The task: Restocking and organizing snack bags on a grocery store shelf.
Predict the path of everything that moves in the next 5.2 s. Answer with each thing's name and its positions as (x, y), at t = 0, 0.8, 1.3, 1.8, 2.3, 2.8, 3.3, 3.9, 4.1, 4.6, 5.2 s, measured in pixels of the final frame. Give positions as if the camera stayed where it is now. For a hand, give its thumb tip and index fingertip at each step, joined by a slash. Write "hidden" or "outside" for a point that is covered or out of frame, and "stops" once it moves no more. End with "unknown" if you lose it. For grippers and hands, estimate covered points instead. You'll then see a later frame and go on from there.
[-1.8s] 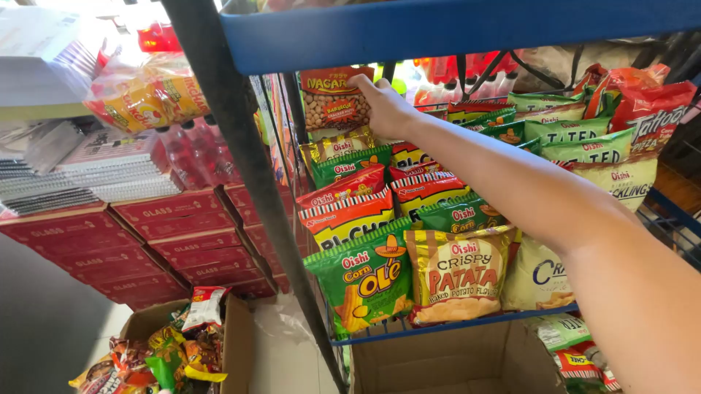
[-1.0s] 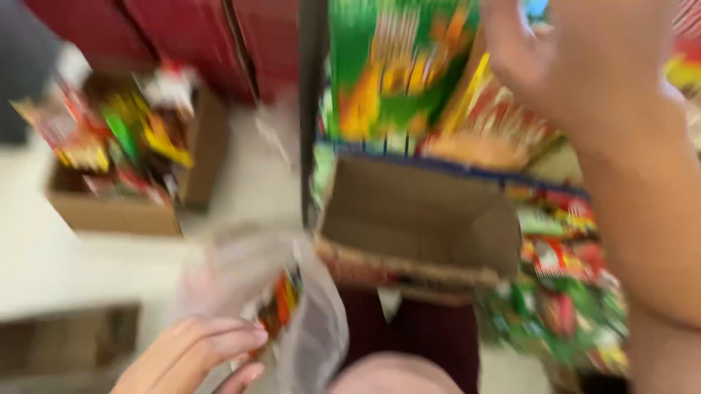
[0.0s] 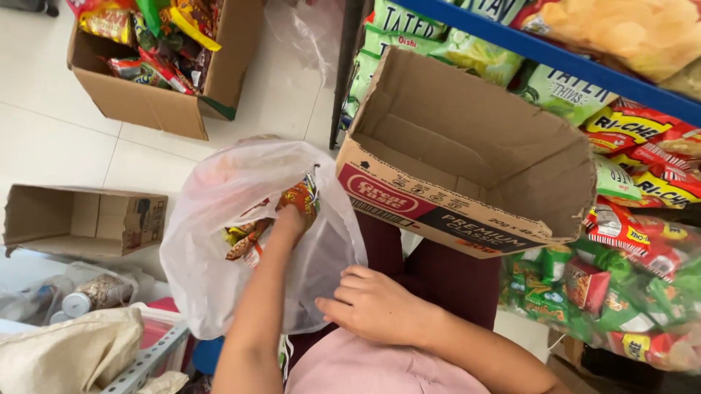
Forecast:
orange Nagaraya cracker nut packet: (300, 198) (316, 270) (473, 264) (536, 247) (523, 211) (528, 223) (534, 219) (527, 238) (526, 235) (515, 218) (522, 198)
left hand: (305, 211)/(294, 197) (296, 258)/(284, 263) (482, 277)/(484, 232) (557, 276)/(553, 236) (554, 212)/(545, 189) (537, 209)/(528, 195) (527, 184)/(520, 180) (532, 207)/(522, 204) (535, 205)/(525, 203) (519, 182)/(506, 188) (547, 237)/(519, 167)
right hand: (330, 322)/(321, 304) (389, 278)/(398, 253) (498, 257)/(503, 245) (530, 257)/(551, 235) (542, 226)/(521, 222) (542, 224)/(526, 209) (590, 218)/(547, 200) (553, 218)/(533, 215) (566, 216)/(534, 210) (559, 221)/(540, 209) (538, 219)/(528, 205)

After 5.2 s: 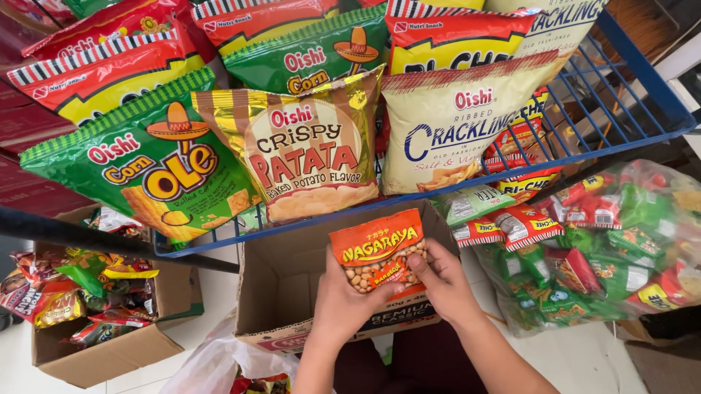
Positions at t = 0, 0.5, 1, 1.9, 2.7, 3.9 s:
orange Nagaraya cracker nut packet: (380, 255) (384, 257) (380, 253) (389, 261) (392, 261) (413, 288)
left hand: (399, 283)/(354, 241) (398, 294)/(364, 245) (386, 277)/(361, 245) (374, 268)/(367, 248) (357, 261)/(370, 251) (394, 289)/(388, 272)
right hand: (411, 258)/(402, 249) (413, 260)/(412, 241) (398, 280)/(398, 240) (419, 274)/(405, 246) (435, 244)/(409, 239) (435, 261)/(420, 257)

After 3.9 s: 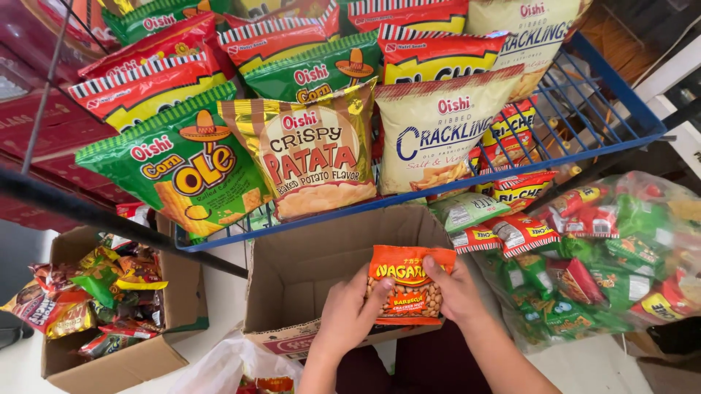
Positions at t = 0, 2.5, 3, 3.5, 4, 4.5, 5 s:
orange Nagaraya cracker nut packet: (409, 285) hidden hidden outside outside outside outside

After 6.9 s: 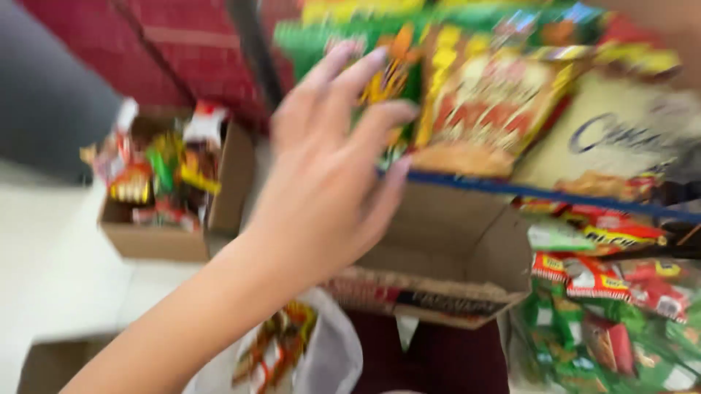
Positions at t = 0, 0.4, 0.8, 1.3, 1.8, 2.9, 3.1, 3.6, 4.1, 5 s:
orange Nagaraya cracker nut packet: hidden hidden hidden (285, 313) (280, 346) (442, 238) (444, 238) (444, 256) (437, 275) (432, 267)
left hand: (397, 160)/(401, 105) (297, 365)/(304, 347) (294, 310)/(288, 296) (275, 291)/(269, 282) (262, 349)/(272, 332) (408, 237)/(400, 213) (428, 276)/(425, 245) (433, 276)/(429, 253) (436, 282)/(433, 266) (409, 245)/(419, 244)

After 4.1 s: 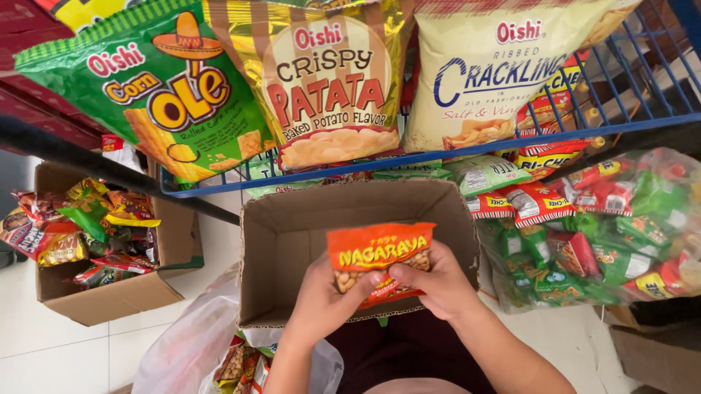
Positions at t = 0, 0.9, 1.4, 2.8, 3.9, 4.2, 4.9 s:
orange Nagaraya cracker nut packet: (381, 263) (375, 254) (365, 258) (361, 250) (345, 245) (345, 245) (369, 222)
left hand: (378, 275)/(372, 257) (340, 244)/(355, 235) (360, 254)/(356, 244) (322, 240)/(341, 237) (301, 238)/(325, 234) (300, 239)/(323, 234) (357, 257)/(349, 248)
right hand: (401, 268)/(396, 240) (425, 229)/(392, 232) (380, 244)/(386, 228) (399, 222)/(386, 231) (366, 283)/(359, 233) (366, 288)/(361, 222) (384, 260)/(389, 204)

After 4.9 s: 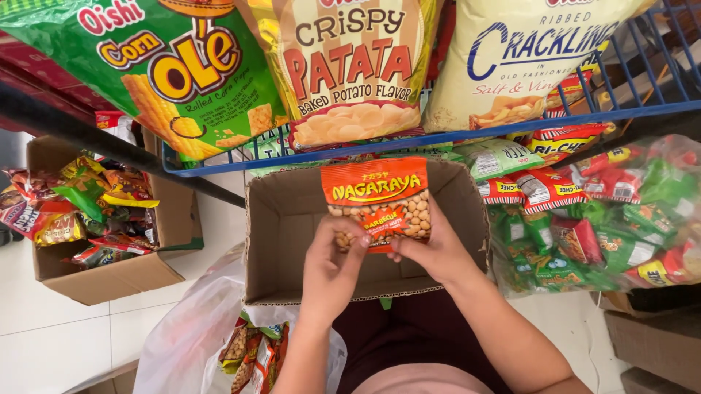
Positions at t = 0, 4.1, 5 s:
orange Nagaraya cracker nut packet: (378, 204) (390, 198) (416, 223)
left hand: (364, 239)/(356, 230) (344, 348)/(340, 340) (402, 261)/(371, 195)
right hand: (392, 242)/(399, 186) (439, 185)/(418, 172) (470, 195)/(444, 199)

